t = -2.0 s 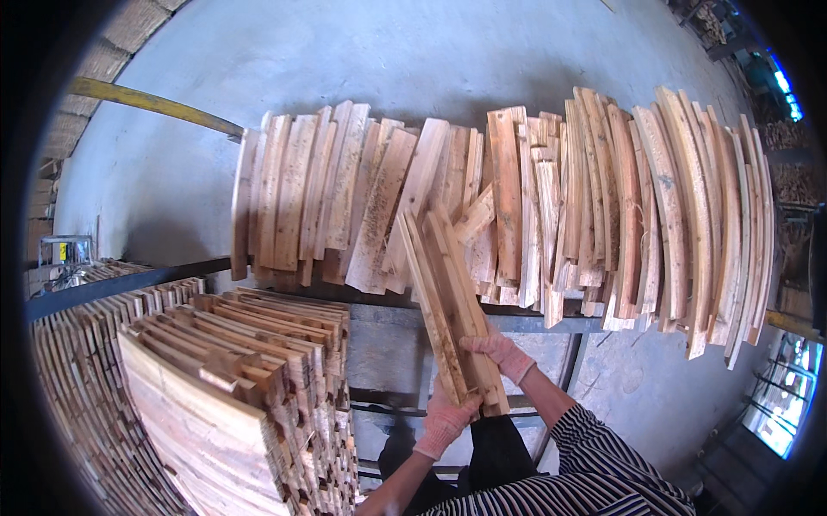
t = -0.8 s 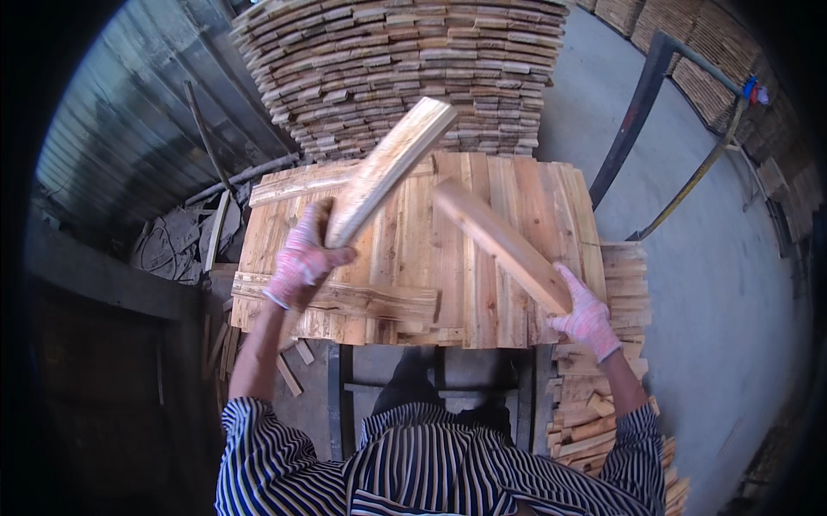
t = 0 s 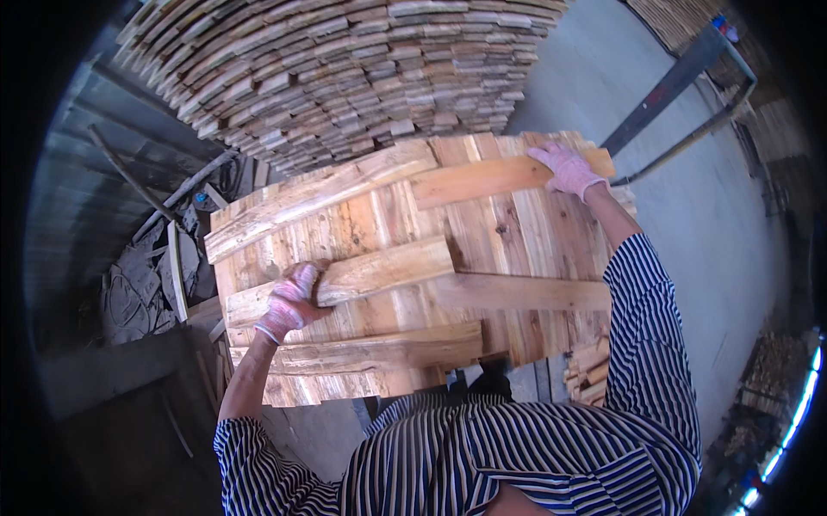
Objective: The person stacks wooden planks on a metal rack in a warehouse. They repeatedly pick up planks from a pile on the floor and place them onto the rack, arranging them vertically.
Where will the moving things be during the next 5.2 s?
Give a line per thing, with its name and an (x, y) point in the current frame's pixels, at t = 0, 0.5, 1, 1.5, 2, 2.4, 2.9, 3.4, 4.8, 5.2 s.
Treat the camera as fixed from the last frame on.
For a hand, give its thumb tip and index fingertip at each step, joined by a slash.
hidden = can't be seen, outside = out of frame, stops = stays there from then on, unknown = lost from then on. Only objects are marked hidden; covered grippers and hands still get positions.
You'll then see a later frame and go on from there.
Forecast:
pale wooden plank: (342, 280) (348, 286) (348, 352) (324, 288) (420, 284) (543, 320) (550, 311) (551, 230) hidden hidden
thin brown wooden plank: (523, 293) (553, 286) (408, 392) (181, 430) hidden hidden hidden hidden hidden hidden
rough-grained wooden plank: (355, 351) (355, 351) (355, 351) (355, 351) (360, 348) (367, 320) (356, 328) (366, 317) hidden hidden
knotty reddish wooden plank: hidden hidden hidden hidden hidden (501, 320) (510, 310) (553, 295) stops
left hand: (329, 309)/(324, 263) (336, 303)/(312, 256) (480, 417)/(463, 373) (233, 422)/(197, 423) (361, 371)/(347, 328) (355, 348)/(337, 306) (342, 356)/(327, 316) (337, 351)/(325, 311) (571, 386)/(577, 364) (603, 384)/(597, 362)
right hand: (548, 185)/(531, 151) (570, 311)/(560, 268) (447, 379)/(429, 327) (347, 297)/(322, 254) (450, 295)/(421, 240) (567, 326)/(553, 285) (563, 322)/(550, 282) (508, 237)/(522, 187) (575, 412)/(579, 415) (567, 401)/(574, 416)

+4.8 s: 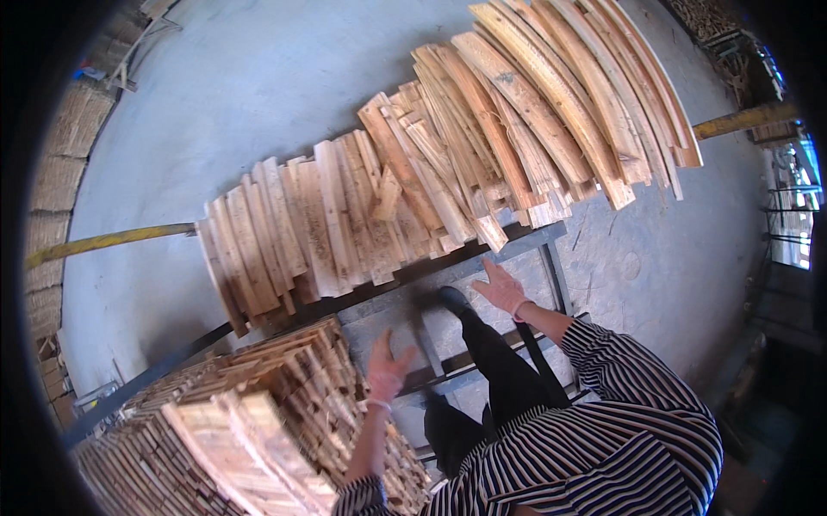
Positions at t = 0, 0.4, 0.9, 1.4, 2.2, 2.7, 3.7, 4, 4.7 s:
bundle of wooden planks: (433, 181) (422, 164) (422, 174) (414, 196) (329, 331) outside outside outside outside
light tan wooden plank: hidden hidden hidden hidden hidden hidden outside outside (277, 510)
left hand: (411, 348)/(384, 326) (443, 204)/(414, 205) (413, 200)/(419, 199) (422, 236)/(431, 234) (427, 407)/(372, 395) outside outside outside outside
right hand: (474, 281)/(488, 255) (477, 240)/(505, 213) (439, 274)/(458, 258) (443, 267)/(452, 254) (408, 319)/(395, 313) outside outside (274, 513)/(238, 502) outside

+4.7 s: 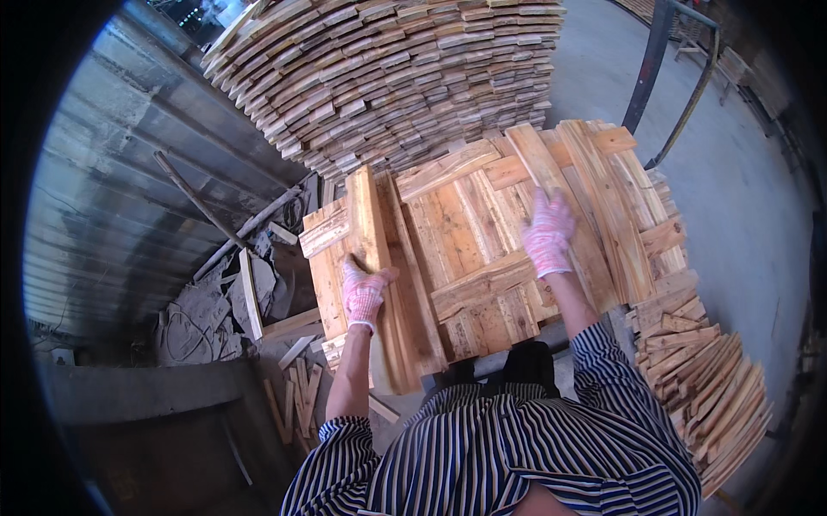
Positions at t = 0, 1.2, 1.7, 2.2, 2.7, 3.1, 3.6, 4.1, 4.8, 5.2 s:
bundle of wooden planks: (384, 277) (363, 279) (368, 282) (371, 276) (373, 277) (372, 276) (373, 280) (401, 270) stops
narrow yellowish wooden plank: (607, 209) (607, 209) (607, 209) (607, 209) (595, 206) (448, 254) (443, 254) hidden hidden hidden
light tan wooden plank: (565, 217) (570, 217) (567, 207) (423, 262) (418, 267) (418, 267) (418, 267) hidden hidden hidden
narrow pinkish wooden plank: hidden hidden hidden hidden hidden (601, 209) (570, 211) (481, 251) hidden hidden
left hand: (395, 271)/(358, 256) (337, 282)/(314, 269) (340, 285)/(318, 266) (337, 287)/(325, 263) (332, 289)/(321, 266) (332, 285)/(315, 266) (318, 277)/(331, 281) (324, 267)/(333, 269) (617, 335)/(619, 321) (646, 322)/(653, 311)
right hand: (519, 221)/(533, 187) (389, 254)/(399, 232) (554, 212)/(573, 179) (414, 247)/(436, 217) (570, 202)/(588, 175) (434, 234)/(449, 209) (556, 212)/(576, 181) (429, 243)/(453, 219) (635, 338)/(644, 344) (665, 338)/(673, 353)

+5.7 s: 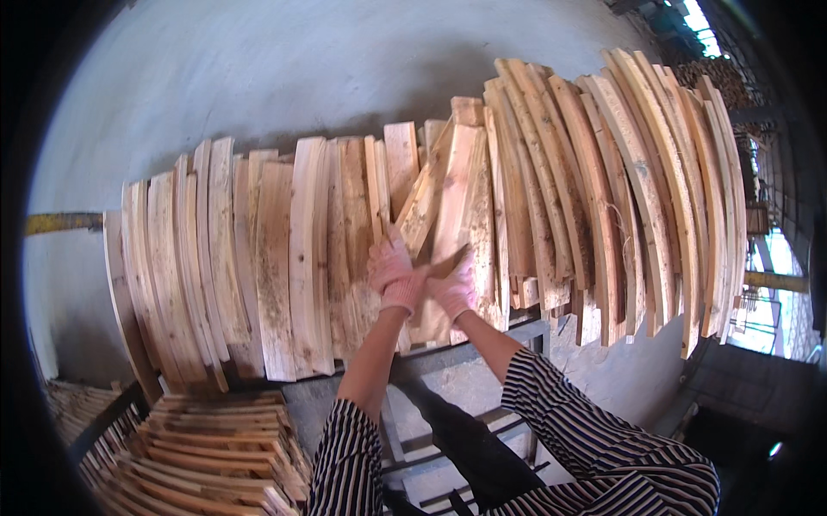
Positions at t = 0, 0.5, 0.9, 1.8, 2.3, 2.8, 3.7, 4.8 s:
bundle of wooden planks: (446, 213) (479, 257) (425, 311) (397, 355) hidden hidden outside hidden
left hand: (432, 268)/(399, 224) (432, 300)/(406, 259) (435, 390)/(417, 361) (444, 430)/(391, 399) unknown
right hand: (433, 275)/(481, 244) (518, 301)/(508, 267) (420, 348)/(421, 328) (416, 387)/(402, 372) outside unknown

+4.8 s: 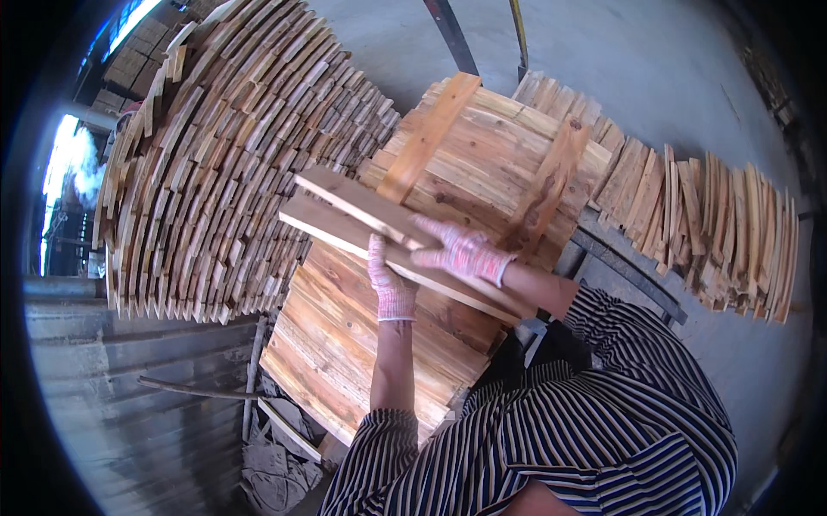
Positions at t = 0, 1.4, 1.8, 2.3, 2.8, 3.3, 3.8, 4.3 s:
bundle of wooden planks: (407, 252) (473, 215) stops
bundle of wide wooden planks: hidden (628, 180) (628, 180) (637, 182) (651, 182) (646, 208) (661, 142) (481, 29)
left hand: (371, 238)/(383, 224) (574, 231)/(562, 205) (587, 209)/(582, 225) (611, 203)/(616, 218) (624, 189)/(628, 201) (627, 198)/(632, 215) (679, 182)/(647, 149) (553, 181)/(414, 104)
right hand: (416, 263)/(417, 216) (584, 219)/(595, 202) (630, 227)/(635, 230) (636, 208)/(640, 219) (654, 195)/(644, 199) (647, 230)/(641, 233) (675, 176)/(665, 168) (541, 148)/(523, 105)

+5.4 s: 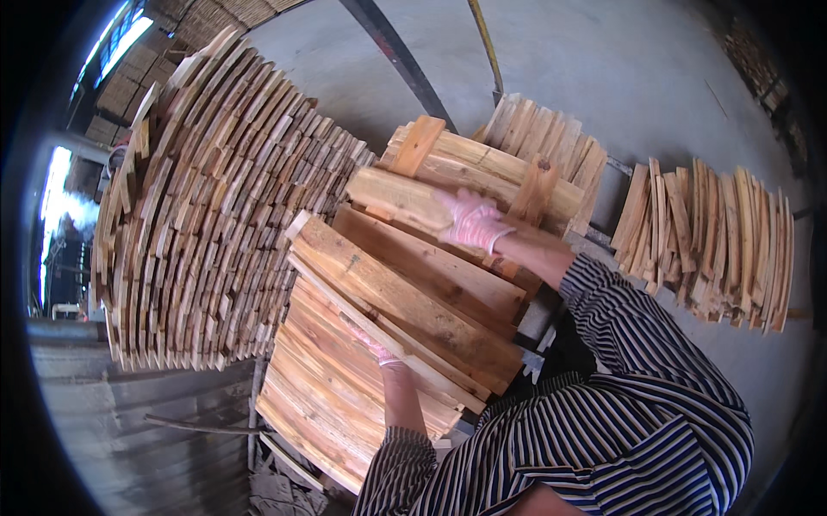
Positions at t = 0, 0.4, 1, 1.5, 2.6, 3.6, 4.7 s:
bundle of wide wooden planks: (407, 303) (408, 303) (424, 273) (432, 263) (404, 293) (404, 293) (413, 307)
narrow whitish wooden plank: hidden hidden hidden hidden (475, 178) (488, 154) (569, 244)
left hand: (346, 318)/(357, 305) (341, 313)/(351, 297) (350, 290)/(364, 273) (361, 273)/(372, 255) (313, 415)/(306, 432) (299, 441)/(313, 448) (429, 264)/(372, 261)
right hand: (441, 240)/(438, 194) (458, 215)/(459, 182) (430, 241)/(436, 199) (423, 244)/(428, 213) (489, 164)/(486, 135) (463, 166)/(477, 167) (551, 289)/(593, 227)

